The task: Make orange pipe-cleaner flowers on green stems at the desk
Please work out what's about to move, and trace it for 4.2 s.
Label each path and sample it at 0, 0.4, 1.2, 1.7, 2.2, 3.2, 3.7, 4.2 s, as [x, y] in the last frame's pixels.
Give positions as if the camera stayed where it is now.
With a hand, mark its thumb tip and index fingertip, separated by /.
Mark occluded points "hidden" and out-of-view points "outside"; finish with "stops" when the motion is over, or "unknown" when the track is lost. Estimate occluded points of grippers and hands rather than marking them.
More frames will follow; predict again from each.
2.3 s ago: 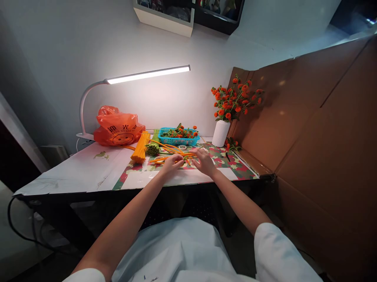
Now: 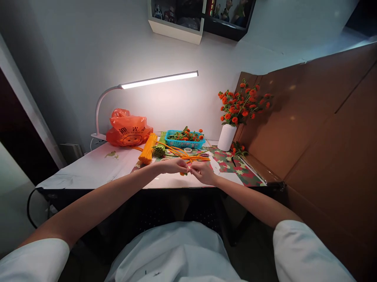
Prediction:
orange pipe-cleaner flower with green stem: [184, 172] [187, 165] [183, 161] stops
left hand: [190, 173]/[187, 174] [186, 165]/[186, 167] [187, 166]/[184, 160] [185, 166]/[183, 157] [184, 163]/[183, 157] [183, 160]/[182, 158] stops
right hand: [189, 169]/[192, 175] [184, 164]/[191, 169] [182, 157]/[185, 161] [185, 157]/[185, 164] [185, 160]/[189, 165] [183, 162]/[187, 167] [182, 162]/[183, 167] [185, 161]/[188, 166]

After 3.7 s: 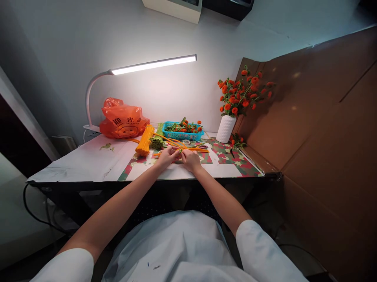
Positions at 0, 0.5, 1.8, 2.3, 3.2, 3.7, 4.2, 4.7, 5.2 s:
left hand: [181, 151]/[179, 150] [182, 151]/[182, 149] [179, 149]/[178, 155] [179, 150]/[178, 156] [180, 150]/[180, 155] [182, 152]/[178, 158] [180, 148]/[183, 147] [180, 150]/[182, 148] [185, 158]/[185, 159]
right hand: [181, 153]/[182, 158] [183, 152]/[186, 158] [178, 156]/[179, 155] [177, 156]/[179, 158] [182, 153]/[183, 160] [181, 157]/[184, 162] [187, 147]/[185, 154] [193, 146]/[192, 147] [182, 155]/[183, 158]

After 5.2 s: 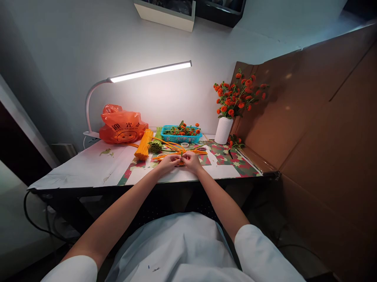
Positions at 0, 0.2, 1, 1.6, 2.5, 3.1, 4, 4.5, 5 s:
roll of green floral tape: hidden hidden hidden hidden [181, 148] [192, 166] [197, 160] [199, 162] [200, 162]
left hand: [183, 160]/[184, 161] [182, 160]/[184, 161] [164, 160]/[166, 158] [155, 135]/[153, 136] [180, 150]/[182, 148] [192, 168]/[192, 162] [198, 159]/[197, 155] [199, 161]/[200, 157] [204, 167]/[200, 160]
right hand: [180, 157]/[182, 160] [180, 158]/[182, 161] [182, 157]/[182, 157] [181, 160]/[181, 156] [184, 155]/[185, 143] [192, 161]/[190, 162] [205, 153]/[201, 149] [198, 153]/[197, 154] [201, 147]/[200, 150]

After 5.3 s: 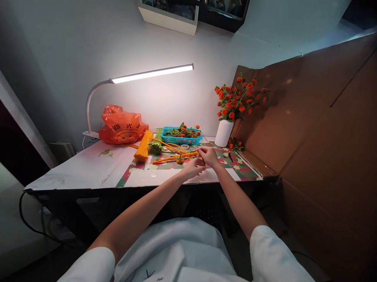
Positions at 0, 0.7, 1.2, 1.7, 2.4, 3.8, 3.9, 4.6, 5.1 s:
left hand: [206, 169]/[203, 165] [211, 177]/[212, 175] [177, 161]/[178, 156] [181, 162]/[181, 159] [181, 158]/[181, 160] [182, 160]/[181, 160] [181, 159]/[180, 160] [182, 161]/[178, 164] [183, 160]/[182, 156]
right hand: [195, 149]/[194, 153] [186, 158]/[187, 162] [181, 158]/[180, 161] [181, 159]/[182, 161] [182, 158]/[182, 160] [182, 159]/[180, 159] [180, 159]/[179, 159] [180, 162]/[179, 162] [182, 156]/[185, 158]

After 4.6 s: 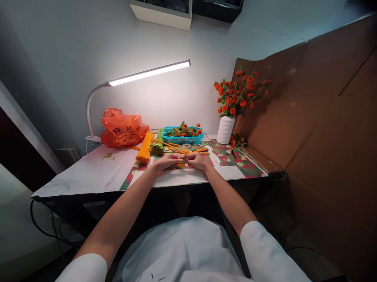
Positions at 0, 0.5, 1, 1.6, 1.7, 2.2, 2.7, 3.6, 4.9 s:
orange pipe-cleaner flower with green stem: [183, 161] [183, 157] [180, 157] [182, 154] [182, 154] [182, 154] [185, 156] [182, 158] [179, 161]
left hand: [183, 161]/[180, 164] [185, 160]/[184, 156] [182, 154]/[183, 156] [185, 158]/[183, 152] [186, 158]/[184, 153] [182, 151]/[184, 160] [186, 155]/[185, 157] [185, 158]/[183, 159] [184, 158]/[183, 160]
right hand: [181, 162]/[181, 162] [184, 155]/[187, 158] [183, 156]/[187, 158] [184, 154]/[187, 157] [184, 153]/[187, 157] [184, 154]/[186, 156] [185, 152]/[188, 155] [182, 157]/[185, 160] [182, 157]/[182, 159]

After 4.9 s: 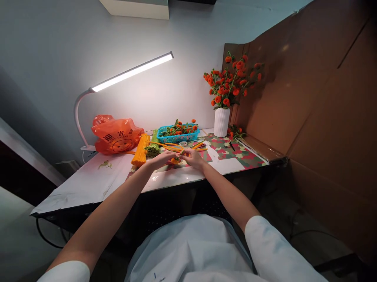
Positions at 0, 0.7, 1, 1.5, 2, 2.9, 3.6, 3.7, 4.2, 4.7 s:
left hand: [180, 156]/[179, 159] [179, 160]/[176, 163] [182, 158]/[180, 160] [184, 158]/[181, 161] [185, 157]/[183, 159] [184, 160]/[181, 162] [184, 158]/[182, 160] [183, 157]/[182, 161] [183, 161]/[186, 165] [186, 158]/[183, 162]

